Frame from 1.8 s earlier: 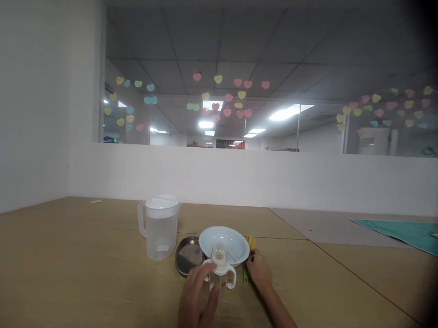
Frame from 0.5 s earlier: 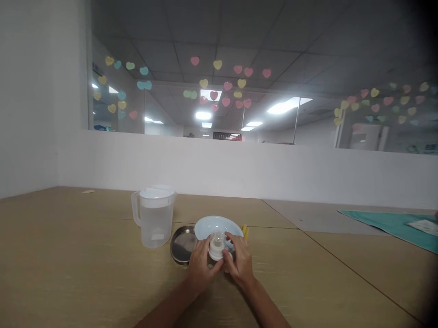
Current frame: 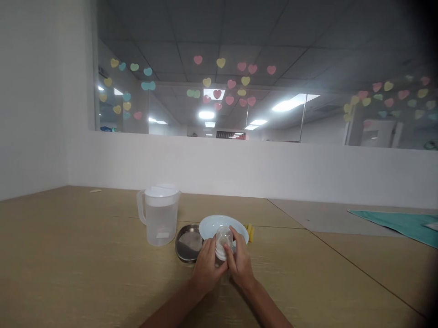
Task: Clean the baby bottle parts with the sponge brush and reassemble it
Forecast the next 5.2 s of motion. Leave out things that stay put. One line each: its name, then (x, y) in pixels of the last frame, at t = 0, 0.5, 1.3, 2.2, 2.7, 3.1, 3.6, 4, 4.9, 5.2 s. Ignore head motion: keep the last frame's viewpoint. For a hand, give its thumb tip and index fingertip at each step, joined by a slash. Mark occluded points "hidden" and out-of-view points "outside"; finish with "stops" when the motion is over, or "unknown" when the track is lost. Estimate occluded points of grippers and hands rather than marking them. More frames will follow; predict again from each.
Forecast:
clear bottle cap: (224, 237) (232, 226) hidden hidden hidden hidden hidden hidden hidden (220, 229)
white screw collar ring: (222, 250) (222, 247) (221, 245) (225, 244) (248, 227) (244, 228) (236, 231) (237, 231) (214, 233) (212, 235)
silicone nipple with straw: (223, 241) (222, 241) (221, 238) (226, 239) (250, 229) (246, 230) (239, 231) (239, 230) hidden hidden
left hand: (226, 255)/(221, 235) (227, 255)/(221, 235) (223, 253)/(218, 237) (227, 258)/(217, 232) (227, 257)/(215, 232) (227, 257)/(216, 233) (227, 257)/(217, 234) (226, 256)/(219, 231) (219, 229)/(217, 226) (186, 218)/(179, 208)
right hand: (227, 244)/(229, 227) (232, 235)/(235, 221) (220, 243)/(220, 233) (224, 245)/(221, 235) (242, 228)/(251, 223) (246, 226)/(249, 224) (236, 229)/(237, 227) (236, 229)/(236, 226) (236, 235)/(238, 234) (247, 232)/(245, 232)

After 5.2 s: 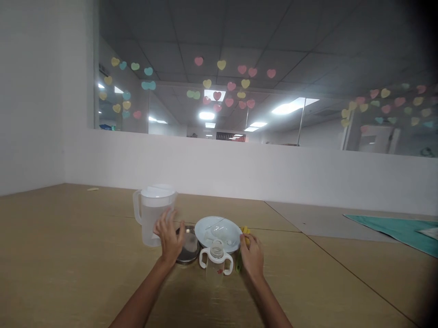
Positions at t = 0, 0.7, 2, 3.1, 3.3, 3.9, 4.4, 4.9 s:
silicone nipple with straw: hidden hidden hidden (201, 233) (200, 231) (201, 224) (203, 222) (196, 215)
yellow sponge brush with green handle: (246, 234) (246, 234) (244, 237) (245, 214) (236, 214) (219, 222) (220, 220) (212, 229)
left hand: (182, 219)/(176, 209) (169, 218)/(143, 210) (170, 220)/(143, 211) (200, 226)/(198, 218) (200, 223)/(198, 222) (201, 221)/(199, 222) (205, 224)/(202, 222) (198, 219)/(200, 217)
right hand: (242, 234)/(241, 234) (243, 239)/(242, 240) (242, 252)/(243, 254) (254, 239)/(252, 232) (248, 238)/(246, 230) (240, 239)/(236, 238) (239, 239)/(237, 237) (236, 241)/(234, 242)

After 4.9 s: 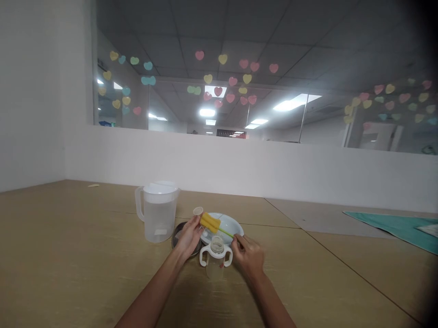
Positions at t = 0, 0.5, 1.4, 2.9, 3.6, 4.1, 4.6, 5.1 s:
silicone nipple with straw: (198, 211) (190, 225) (180, 232) stops
yellow sponge brush with green handle: (214, 225) (234, 214) (224, 231) (217, 226) (218, 222) (233, 211) (275, 216) (250, 227)
left hand: (199, 215)/(201, 213) (190, 225)/(188, 216) (209, 233)/(212, 231) (202, 227)/(205, 216) (198, 220)/(200, 218) (199, 223)/(199, 217) (205, 231)/(207, 233) (211, 224)/(213, 220)
right hand: (237, 236)/(235, 238) (251, 230)/(249, 229) (248, 235)/(244, 239) (240, 234)/(237, 234) (242, 233)/(239, 233) (255, 231)/(251, 230) (277, 238)/(270, 241) (267, 249)/(266, 252)

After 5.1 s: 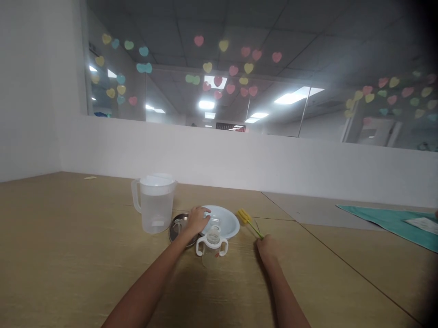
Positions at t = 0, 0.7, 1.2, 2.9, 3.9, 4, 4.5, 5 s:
clear bottle cap: (212, 219) (186, 213) (185, 220) (188, 216) stops
white screw collar ring: hidden hidden hidden hidden hidden hidden (214, 225) (197, 205)
yellow sponge brush with green handle: (246, 219) (228, 210) (228, 207) (230, 206) (220, 224) (221, 222) (228, 216) (226, 206)
left hand: (208, 216)/(210, 212) (187, 216)/(185, 206) (187, 228)/(186, 215) (210, 221)/(215, 211) (187, 218)/(189, 222) (186, 221)/(189, 222) (213, 225)/(213, 224) (195, 208)/(196, 208)
right hand: (261, 239)/(260, 242) (251, 229)/(247, 226) (249, 229)/(245, 223) (246, 219)/(243, 230) (241, 223)/(247, 232) (241, 223)/(246, 231) (246, 221)/(247, 229) (245, 219)/(247, 230)

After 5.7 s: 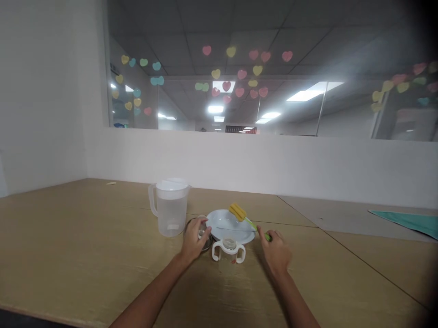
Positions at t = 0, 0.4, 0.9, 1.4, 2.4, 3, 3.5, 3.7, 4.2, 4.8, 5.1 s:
baby bottle with white handles: (229, 253) (231, 246) (211, 213) (217, 207) (232, 251) (233, 255) stops
silicone nipple with straw: (193, 228) (193, 228) (193, 228) (193, 228) (193, 228) (194, 226) (199, 209) (213, 207) (219, 223) stops
yellow sponge brush with green handle: (240, 214) (264, 208) (240, 222) (242, 221) (254, 232) stops
thin wire straw brush: (233, 230) (233, 230) (233, 230) (233, 230) (233, 230) (240, 233) (242, 225) (244, 227) (246, 225) (241, 227) (242, 227)
left hand: (211, 231)/(211, 223) (238, 246)/(231, 227) (221, 221)/(224, 206) (223, 212)/(229, 205) (239, 255)/(233, 234) (199, 224)/(196, 231) (199, 218)/(200, 218) (213, 216)/(214, 212) (221, 221)/(223, 220) (219, 225)/(224, 223) (220, 226)/(222, 224)
right hand: (261, 225)/(264, 239) (274, 223)/(270, 240) (263, 229)/(269, 243) (272, 230)/(271, 239) (256, 235)/(256, 237) (253, 232)/(251, 234) (254, 227)/(253, 228) (259, 225)/(261, 228) (269, 223)/(269, 225) stops

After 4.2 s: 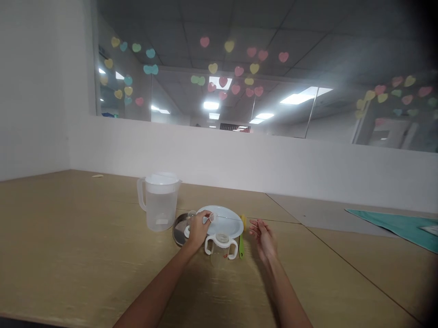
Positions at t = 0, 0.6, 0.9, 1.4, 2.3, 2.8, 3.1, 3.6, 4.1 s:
silicone nipple with straw: (209, 217) (209, 220) (209, 220) (210, 220) (213, 221) (214, 224) (218, 222) (227, 224) (226, 229)
left hand: (211, 215)/(214, 215) (210, 219)/(214, 218) (210, 220)/(212, 218) (211, 221)/(214, 220) (213, 223)/(215, 221) (213, 223)/(216, 222) (216, 221)/(218, 218) (223, 226)/(227, 222) (222, 224)/(226, 223)
right hand: (258, 218)/(258, 220) (254, 218)/(256, 219) (255, 217)/(258, 219) (258, 218)/(260, 220) (244, 222)/(246, 217) (241, 222)/(241, 219) (237, 223)/(237, 219) (240, 222)/(236, 219) (250, 217)/(250, 236)

